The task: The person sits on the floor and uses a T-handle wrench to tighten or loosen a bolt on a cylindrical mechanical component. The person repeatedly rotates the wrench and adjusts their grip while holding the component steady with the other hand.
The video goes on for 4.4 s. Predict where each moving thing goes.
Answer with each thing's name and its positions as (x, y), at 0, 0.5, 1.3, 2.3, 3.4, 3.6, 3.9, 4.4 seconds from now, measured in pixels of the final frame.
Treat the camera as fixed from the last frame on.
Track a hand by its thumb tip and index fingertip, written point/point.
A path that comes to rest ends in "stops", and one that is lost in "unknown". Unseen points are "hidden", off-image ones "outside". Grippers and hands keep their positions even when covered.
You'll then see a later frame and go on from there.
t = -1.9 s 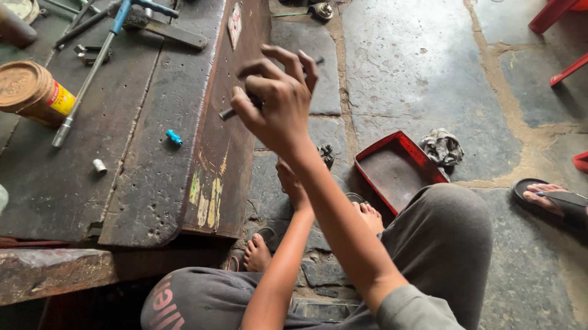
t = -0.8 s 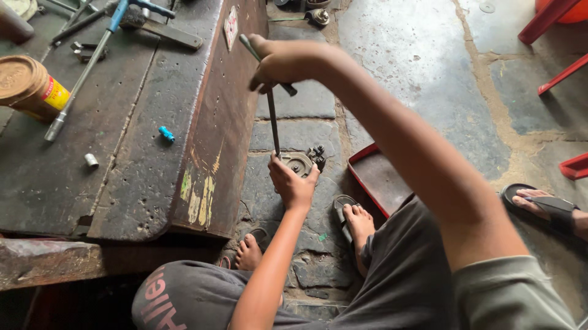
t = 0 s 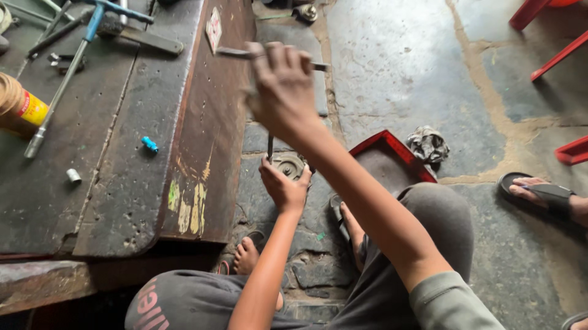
dark steel T-handle wrench: (272, 60) (237, 61) (243, 103) (271, 90) (258, 104) (256, 95) (254, 103) (263, 111)
left hand: (308, 165)/(264, 155) (283, 150)/(267, 142) (257, 126)/(255, 110) (283, 125)/(278, 123) (269, 142)/(263, 119) (270, 132)/(262, 107) (275, 120)/(264, 91) (217, 120)/(253, 95)
right hand: (251, 90)/(259, 45) (202, 104)/(216, 58) (211, 113)/(228, 114) (266, 98)/(235, 57) (219, 112)/(209, 76) (210, 125)/(202, 79) (188, 148)/(211, 124) (208, 162)/(235, 148)

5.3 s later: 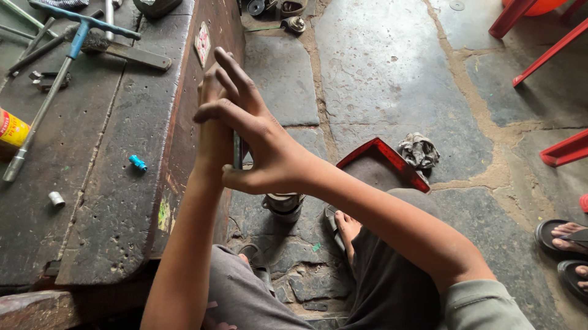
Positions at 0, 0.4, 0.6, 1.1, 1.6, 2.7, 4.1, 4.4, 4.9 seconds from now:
dark steel T-handle wrench: (238, 138) (232, 121) (236, 122) (236, 119) (240, 109) (252, 113) (227, 115) (235, 115) (238, 111)
left hand: (240, 93)/(236, 66) (248, 93)/(241, 73) (251, 106)/(237, 74) (252, 127)/(235, 94) (260, 117)/(239, 84) (242, 129)/(228, 131) (237, 134)/(237, 137) (244, 128)/(244, 126) (241, 134)/(242, 129)
right hand: (225, 170)/(203, 126) (222, 177)/(218, 71) (240, 177)/(218, 73) (267, 171)/(210, 89) (279, 148)/(231, 97) (272, 76)/(272, 79) (206, 145)/(233, 89) (209, 172)/(243, 109) (221, 168)/(251, 131)

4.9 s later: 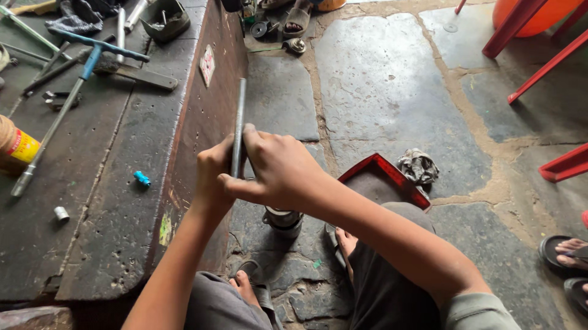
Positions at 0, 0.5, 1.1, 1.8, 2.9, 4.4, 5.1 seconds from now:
dark steel T-handle wrench: (240, 128) (232, 137) (247, 141) (254, 145) (242, 131) (252, 128) (261, 141)
left hand: (243, 151)/(243, 145) (243, 149)/(241, 149) (256, 150)/(258, 153) (257, 154)/(264, 153) (254, 147)/(250, 142) (254, 147)/(255, 138) (261, 147)/(268, 144)
right hand: (223, 183)/(252, 147) (275, 167)/(248, 148) (289, 101)/(283, 113) (247, 106)/(249, 105) (220, 193)/(226, 180) (266, 162)/(261, 151) (268, 98)/(281, 120)

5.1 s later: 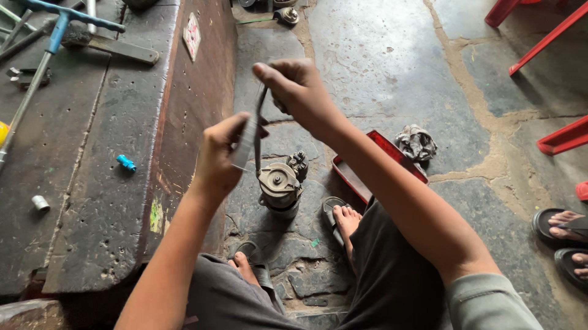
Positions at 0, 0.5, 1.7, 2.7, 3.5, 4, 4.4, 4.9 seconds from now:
dark steel T-handle wrench: (254, 119) (217, 105) (236, 100) (239, 122) (196, 94) (218, 105) (247, 113) (258, 106)
left hand: (254, 126)/(261, 123) (227, 117)/(213, 98) (248, 125)/(231, 94) (261, 162)/(261, 148) (223, 124)/(230, 114) (236, 130)/(230, 126) (252, 134)/(251, 130) (274, 136)/(269, 128)
right hand: (260, 71)/(275, 96) (211, 167)/(217, 81) (273, 54)/(276, 79) (232, 151)/(206, 106) (236, 92)/(231, 77) (255, 65)/(246, 53) (250, 69)/(235, 56) (206, 175)/(212, 96)

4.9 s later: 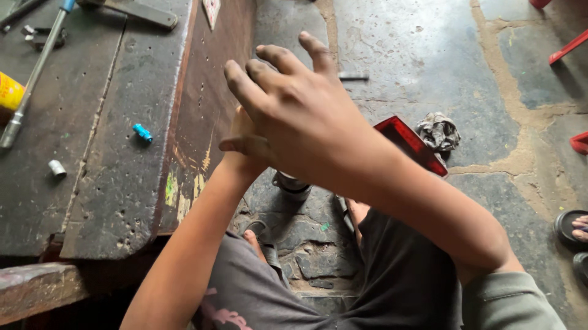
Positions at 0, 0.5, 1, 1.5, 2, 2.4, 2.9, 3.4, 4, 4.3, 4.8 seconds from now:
dark steel T-handle wrench: (280, 81) (245, 65) (266, 74) (268, 81) (263, 69) (266, 78) (253, 67) (278, 77) (251, 58) (283, 56) (267, 72)
left hand: (293, 115)/(289, 106) (270, 89)/(267, 83) (271, 97)/(273, 89) (273, 102)/(273, 95) (276, 94)/(266, 94) (280, 99)/(278, 96) (273, 106)/(259, 83) (287, 104)/(286, 92) (289, 114)/(275, 87) (280, 106)/(279, 91) (281, 110)/(265, 103)
right hand: (225, 151)/(234, 66) (280, 83)/(284, 71) (278, 29)/(275, 5) (244, 118)/(234, 32) (281, 85)/(274, 59) (256, 36)/(254, 12) (232, 152)/(193, 124) unknown

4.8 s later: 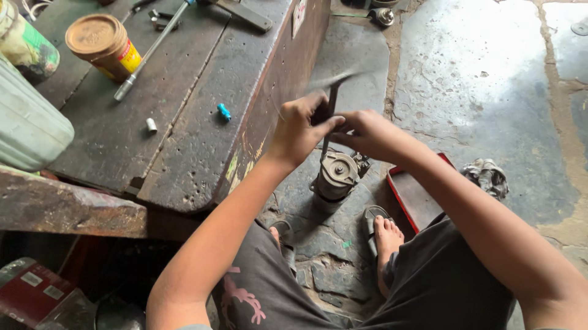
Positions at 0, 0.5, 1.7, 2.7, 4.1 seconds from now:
dark steel T-handle wrench: (334, 84) (328, 88) (338, 78) (345, 81) (322, 83)
left hand: (339, 120)/(326, 111) (331, 116)/(333, 108) (347, 108)/(331, 97) (348, 103)/(352, 98) (349, 115)/(333, 83)
right hand: (332, 139)/(333, 130) (325, 143)/(327, 140) (324, 139)/(324, 133) (324, 140)/(322, 130) (317, 142)/(317, 137)

